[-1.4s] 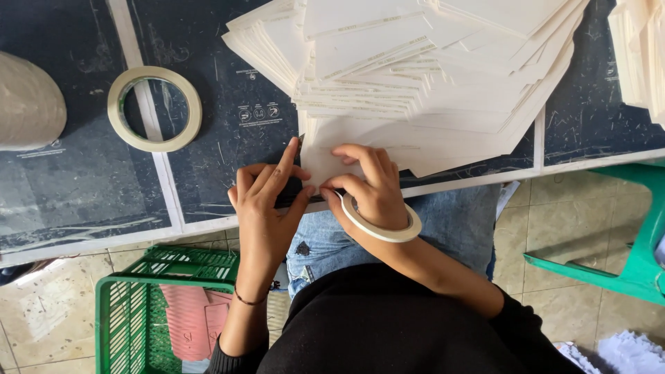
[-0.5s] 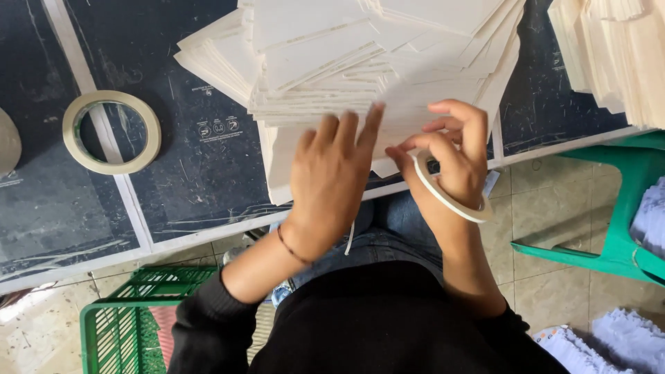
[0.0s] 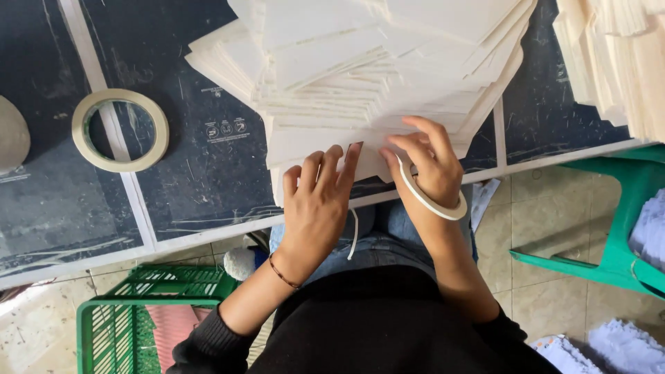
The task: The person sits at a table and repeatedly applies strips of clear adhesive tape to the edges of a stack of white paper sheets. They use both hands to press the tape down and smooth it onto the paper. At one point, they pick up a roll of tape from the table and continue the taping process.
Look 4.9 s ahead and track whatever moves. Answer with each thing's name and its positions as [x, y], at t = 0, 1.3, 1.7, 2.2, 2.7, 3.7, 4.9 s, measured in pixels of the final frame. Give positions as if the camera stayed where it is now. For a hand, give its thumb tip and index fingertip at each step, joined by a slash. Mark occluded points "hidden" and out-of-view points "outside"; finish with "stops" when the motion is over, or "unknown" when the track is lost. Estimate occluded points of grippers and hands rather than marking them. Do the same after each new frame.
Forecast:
thin white tape roll: [431, 189] [442, 195] [452, 204] [437, 193] [424, 212] [438, 199] [419, 223]
left hand: [332, 176]/[357, 146] [286, 202]/[265, 156] [368, 174]/[382, 131] [333, 169]/[361, 140] [297, 178]/[326, 142] [314, 194]/[311, 152] [334, 170]/[364, 143]
right hand: [385, 147]/[391, 145] [384, 168]/[396, 170] [391, 161]/[405, 164] [387, 151]/[396, 139] [363, 175]/[366, 172] [383, 168]/[396, 171] [375, 179]/[376, 177]

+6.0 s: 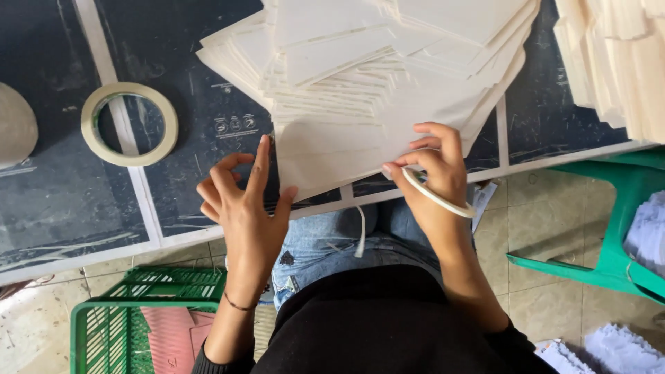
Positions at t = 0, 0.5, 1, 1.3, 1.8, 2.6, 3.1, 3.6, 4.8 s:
thin white tape roll: [437, 192] [473, 189] [437, 189] [433, 205] [436, 218] [406, 175] [409, 179] [372, 212] [470, 192]
fanned stack of white paper sheets: [372, 88] [382, 75] [377, 84] [377, 81] [376, 82] [382, 78] [379, 79] [378, 82] [378, 85]
left hand: [297, 192]/[269, 140] [372, 104]/[421, 77] [345, 172]/[368, 145] [339, 163]/[367, 134] [360, 169]/[385, 142] [263, 159]/[257, 120] [283, 176]/[255, 131] [291, 187]/[281, 140] [382, 160]/[395, 116]
right hand: [386, 161]/[401, 164] [429, 131]/[439, 143] [391, 150]/[395, 150] [393, 163]/[394, 158] [392, 171]/[392, 170] [348, 147]/[342, 135] [349, 150]/[353, 134] [314, 191]/[313, 191] [412, 151]/[426, 155]

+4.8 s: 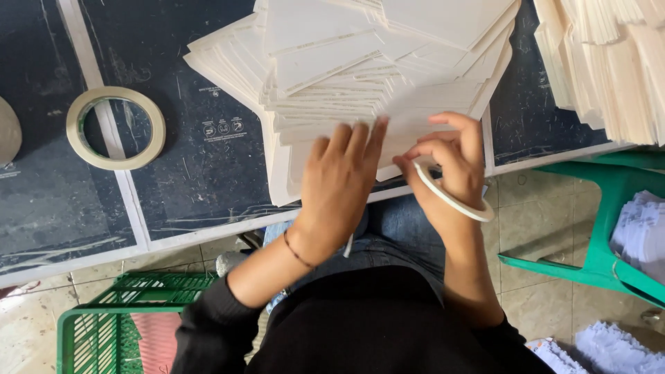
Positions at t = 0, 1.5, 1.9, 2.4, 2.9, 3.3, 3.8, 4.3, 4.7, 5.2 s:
thin white tape roll: [453, 191] [338, 218] [426, 191] [447, 188] [424, 189] [416, 209] [347, 220] [428, 195] [435, 194] [442, 192]
fanned stack of white paper sheets: [362, 88] [360, 87] [360, 87] [364, 84] [363, 79] [364, 75] [364, 75] [364, 75] [364, 75] [369, 83]
left hand: [368, 162]/[379, 119] [273, 192]/[233, 138] [278, 196]/[248, 136] [356, 148]/[374, 111] [332, 166]/[355, 139] [316, 175]/[343, 142] [281, 200]/[259, 151] [275, 201]/[254, 153] [277, 198]/[259, 152] [359, 173]/[376, 122]
right hand: [396, 152]/[410, 156] [282, 193]/[285, 193] [371, 164]/[383, 167] [385, 149]/[405, 155] [380, 148]/[385, 150] [365, 170]/[368, 168] [290, 194]/[294, 194] [371, 171]/[386, 170] [378, 169]/[388, 172] [384, 155]/[404, 161]

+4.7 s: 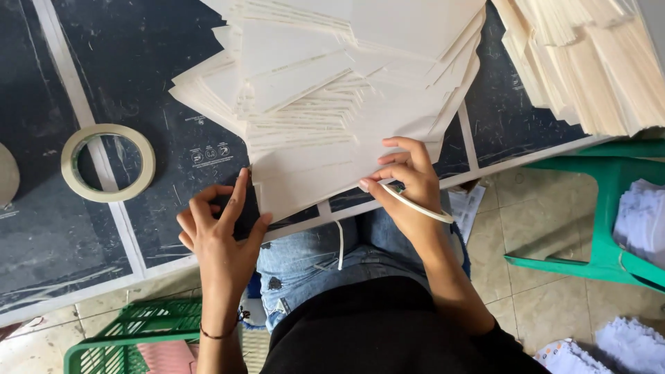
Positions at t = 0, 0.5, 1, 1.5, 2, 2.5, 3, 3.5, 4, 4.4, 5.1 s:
thin white tape roll: [417, 203] [423, 200] [413, 194] [397, 222] [336, 236] [410, 200] [434, 203] [399, 206] [340, 234] [374, 221] [436, 194]
fanned stack of white paper sheets: [338, 102] [342, 102] [339, 103] [340, 102] [340, 102] [340, 102] [341, 87] [339, 100] [340, 107] [340, 107] [340, 84]
left hand: [266, 217]/[244, 174] [344, 187]/[354, 138] [313, 180]/[337, 152] [287, 191]/[310, 154] [270, 218]/[245, 179] [304, 209]/[289, 162] [338, 125]/[368, 95] [332, 184]/[345, 156] [263, 219]/[247, 177] [271, 219]/[245, 178] [325, 128]/[363, 96]
right hand: [361, 182]/[371, 184] [364, 169]/[383, 173] [366, 162]/[371, 162] [345, 191]/[347, 188] [280, 217]/[282, 217] [360, 179]/[373, 181] [383, 154]/[390, 158] [353, 165]/[360, 171] [283, 219]/[283, 219] [317, 202]/[325, 195] [386, 147]/[396, 153]

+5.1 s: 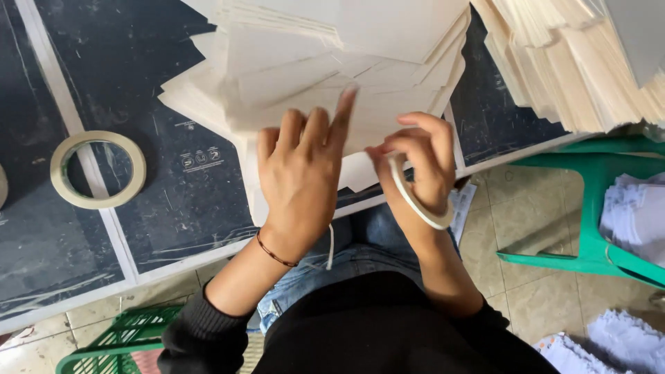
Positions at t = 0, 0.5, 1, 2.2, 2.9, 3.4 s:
thin white tape roll: [422, 192] [396, 191] [359, 219] [412, 200] [390, 206] [330, 233]
fanned stack of white paper sheets: [327, 88] [325, 102] [327, 109] stops
left hand: [314, 131]/[349, 100] [303, 192]/[323, 162] [261, 199]/[264, 160] [331, 180]/[339, 141] [319, 190]/[338, 162] [251, 213]/[240, 175]
right hand: [373, 148]/[383, 154] [353, 160]/[353, 157] [307, 202]/[309, 200] [356, 171]/[371, 174] [348, 171]/[351, 174] [274, 221]/[275, 221]

